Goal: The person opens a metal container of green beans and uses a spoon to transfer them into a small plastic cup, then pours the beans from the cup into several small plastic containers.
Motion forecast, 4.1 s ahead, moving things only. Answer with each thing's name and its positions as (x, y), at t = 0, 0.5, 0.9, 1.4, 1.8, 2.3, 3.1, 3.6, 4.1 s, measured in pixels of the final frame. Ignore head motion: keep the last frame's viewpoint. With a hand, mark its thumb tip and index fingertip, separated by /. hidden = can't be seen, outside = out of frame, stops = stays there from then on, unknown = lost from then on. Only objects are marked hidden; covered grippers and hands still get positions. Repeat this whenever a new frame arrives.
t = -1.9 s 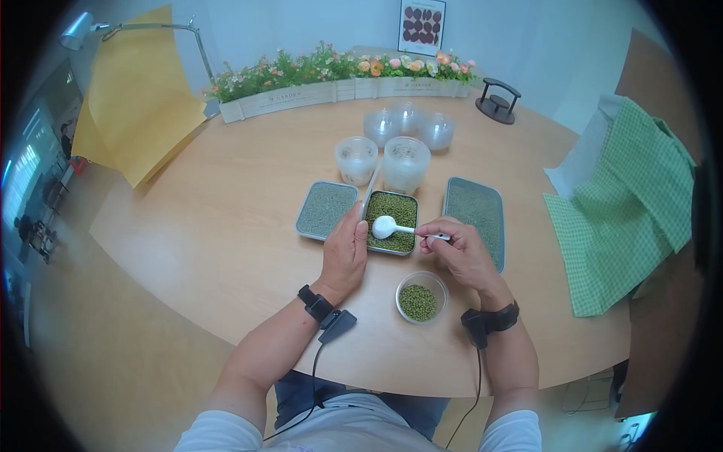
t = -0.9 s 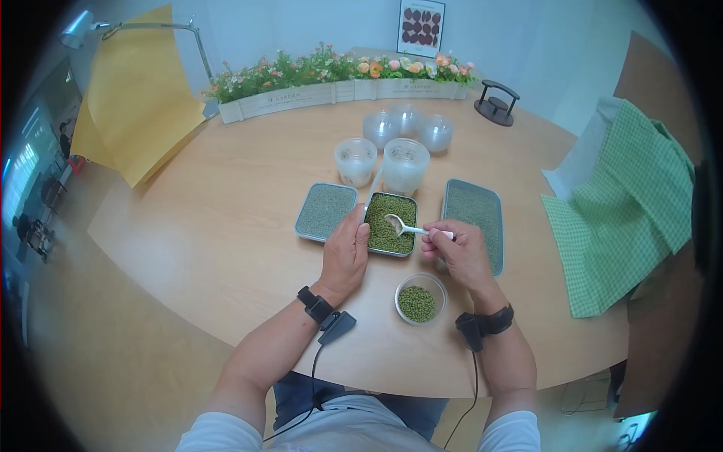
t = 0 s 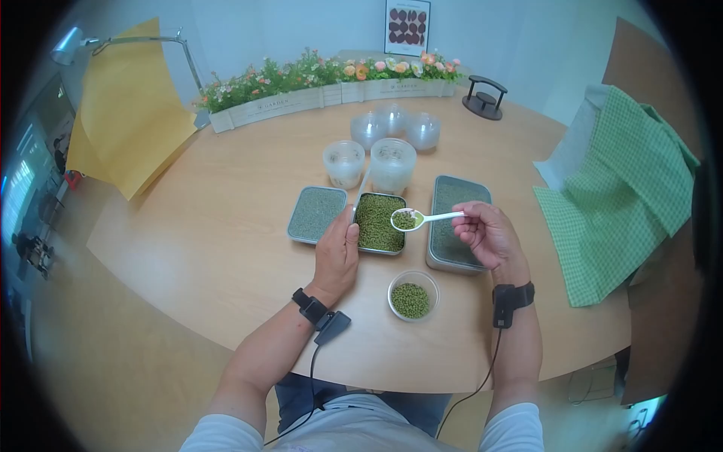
white spoon with pink pattern: (429, 218) (440, 265) (428, 223) (396, 229) (395, 227) (413, 226) (413, 205) (417, 206) (466, 192)
translucent rectangular lid: (360, 192) (360, 192) (359, 192) (359, 193) (360, 192) (360, 191) (360, 191) (370, 197) (383, 221)
right hand: (471, 205)/(458, 207) (471, 247)/(460, 249) (461, 215)/(450, 215) (423, 224)/(412, 224) (422, 223)/(410, 222) (440, 220)/(430, 219) (432, 216)/(424, 205) (437, 216)/(428, 210) (503, 190)/(490, 189)

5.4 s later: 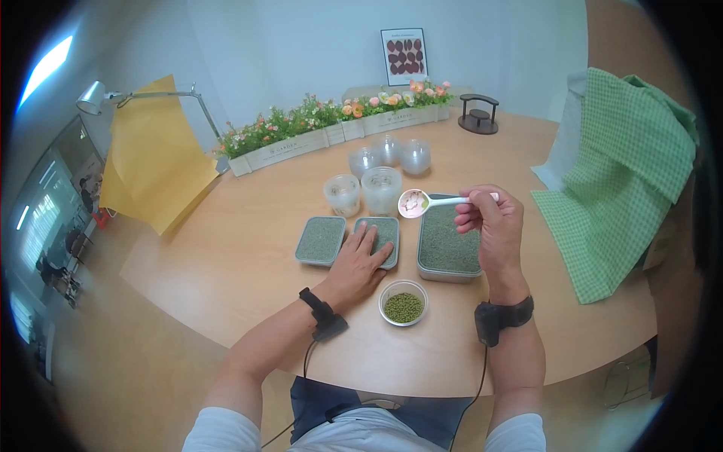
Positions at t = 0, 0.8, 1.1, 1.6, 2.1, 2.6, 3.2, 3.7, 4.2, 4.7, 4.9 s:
white spoon with pink pattern: (441, 201) (437, 202) (422, 228) (442, 275) (424, 305) (392, 319) (391, 317) (397, 312) (415, 297) (415, 298) (404, 307)
left hand: (382, 269)/(390, 243) (349, 278)/(336, 231) (342, 269)/(334, 235) (369, 267)/(373, 248) (340, 269)/(335, 238) (339, 265)/(337, 241) (351, 249)/(355, 248) (357, 243)/(359, 242) (364, 274)/(363, 264) (340, 268)/(336, 246) (337, 268)/(335, 244)
right hand: (478, 190)/(463, 192) (477, 191)/(462, 193) (463, 202)/(451, 210) (479, 256)/(468, 261) (456, 275)/(448, 284) (423, 291)/(414, 299) (424, 290)/(414, 297) (430, 286)/(422, 295) (453, 272)/(442, 279) (451, 272)/(440, 279) (440, 279)/(429, 288)

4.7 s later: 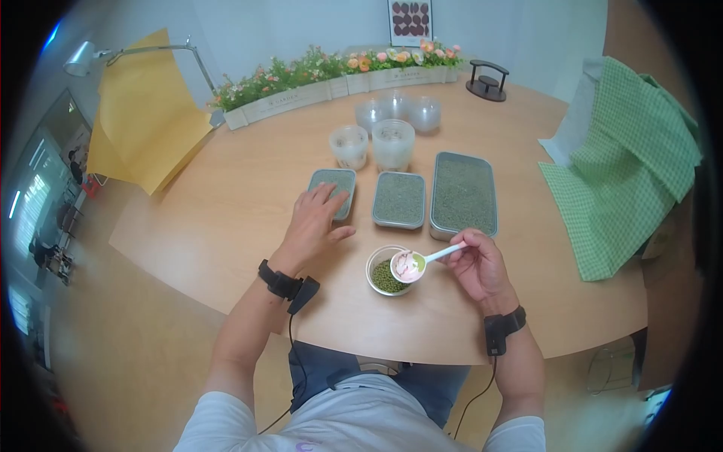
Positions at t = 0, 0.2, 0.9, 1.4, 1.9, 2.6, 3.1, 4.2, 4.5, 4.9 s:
white spoon with pink pattern: (430, 258) (419, 268) (421, 266) (387, 183) (361, 180) (358, 194) (365, 189) (391, 195) (397, 233) (393, 229)
translucent rectangular lid: (331, 193) (331, 193) (335, 194) (327, 182) (318, 171) stops
left hand: (348, 224)/(345, 200) (343, 224)/(341, 198) (350, 218)/(349, 198) (328, 198)/(327, 180) (310, 190)/(316, 174) stops
right hand: (469, 232)/(458, 239) (458, 240)/(447, 248) (457, 236)/(445, 245) (416, 167)/(406, 173) (379, 179)/(376, 178) (376, 185)/(371, 188) (394, 179)/(386, 183) (423, 168)/(411, 175) (419, 189)/(411, 201) (418, 208)/(410, 214)

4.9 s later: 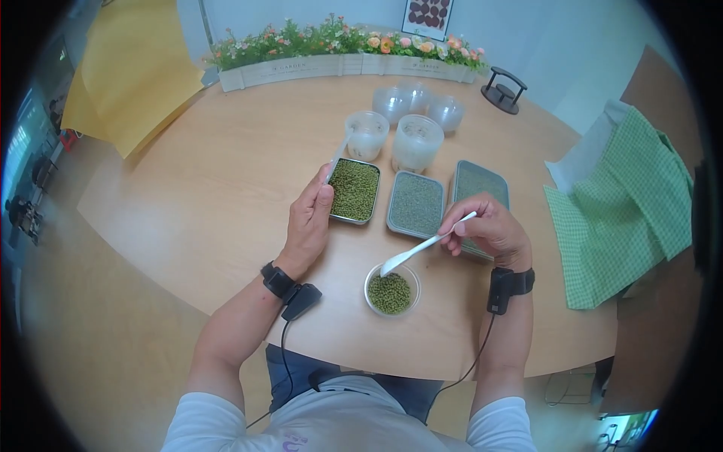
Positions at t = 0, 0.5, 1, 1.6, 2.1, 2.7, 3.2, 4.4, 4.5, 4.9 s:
white spoon with pink pattern: (423, 246) (390, 189) (372, 191) (372, 194) (380, 190) (398, 187) (424, 233) (362, 191) (360, 194) (373, 189)
left hand: (330, 186)/(333, 164) (323, 182)/(329, 161) (323, 182)/(328, 162) (324, 183)/(328, 161) (325, 184)/(329, 162) (326, 184)/(329, 163) (327, 184)/(331, 162) (317, 180)/(324, 161) stops
right hand: (454, 229)/(444, 233) (427, 185)/(412, 183) (398, 196)/(387, 191) (394, 194)/(385, 193) (413, 185)/(403, 186) (439, 177)/(425, 179) (458, 194)/(446, 207) (390, 205)/(377, 194) (386, 207)/(372, 196) (397, 203)/(383, 194)

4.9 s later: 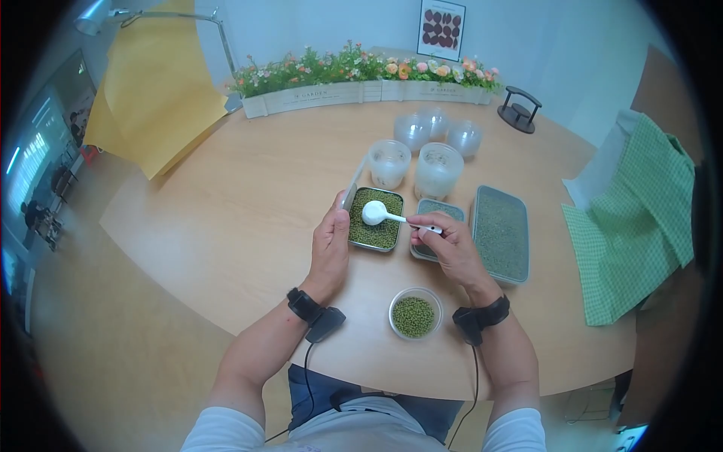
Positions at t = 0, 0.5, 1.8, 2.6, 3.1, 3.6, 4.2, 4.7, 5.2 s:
white spoon with pink pattern: (396, 218) (392, 230) (395, 227) (403, 217) (421, 213) (443, 243) (443, 273) (403, 213) (397, 220)
right hand: (420, 232)/(406, 223) (421, 236)/(408, 229) (421, 221)/(413, 223) (438, 215)/(428, 216) (460, 207)/(447, 209) (479, 217)/(468, 224) (475, 260)/(463, 260) (429, 205)/(418, 207) (459, 233)/(459, 231)

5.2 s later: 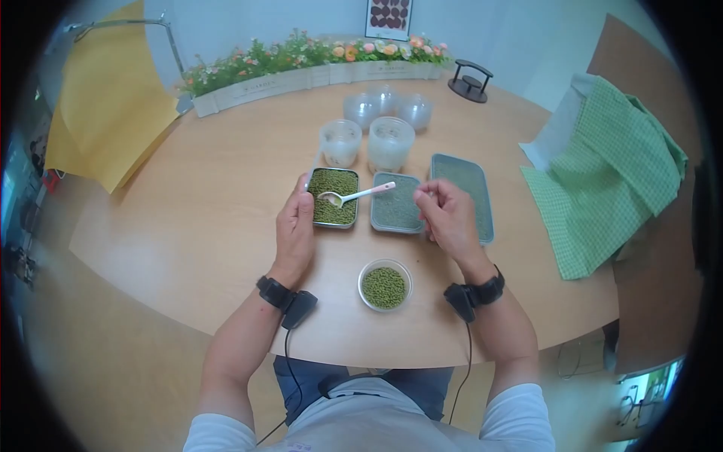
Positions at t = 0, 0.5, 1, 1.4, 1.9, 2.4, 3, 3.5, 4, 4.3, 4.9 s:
white spoon with pink pattern: (354, 195) (354, 195) (354, 195) (354, 195) (354, 195) (350, 197) (375, 193) (379, 191) (465, 188) (515, 182) (528, 190)
translucent rectangular lid: (312, 167) (312, 167) (312, 169) (311, 168) (315, 166) (315, 169) (316, 170) (321, 181) (330, 196) stops
left hand: (308, 193)/(312, 174) (307, 193)/(310, 174) (307, 193)/(311, 172) (307, 193)/(309, 173) (307, 193)/(310, 174) (308, 194)/(308, 175) (313, 195)/(313, 176) (323, 201)/(319, 178) (351, 227)/(347, 202) (351, 230)/(348, 205) (355, 234)/(352, 200)
right hand: (417, 200)/(417, 198) (422, 263)/(424, 262) (423, 259)/(424, 255) (417, 259)/(422, 256) (402, 229)/(396, 222) (379, 193)/(381, 187) (411, 201)/(412, 202) (412, 204)/(412, 206) (489, 212)/(484, 211) (527, 212)/(521, 211) (535, 216)/(530, 216)

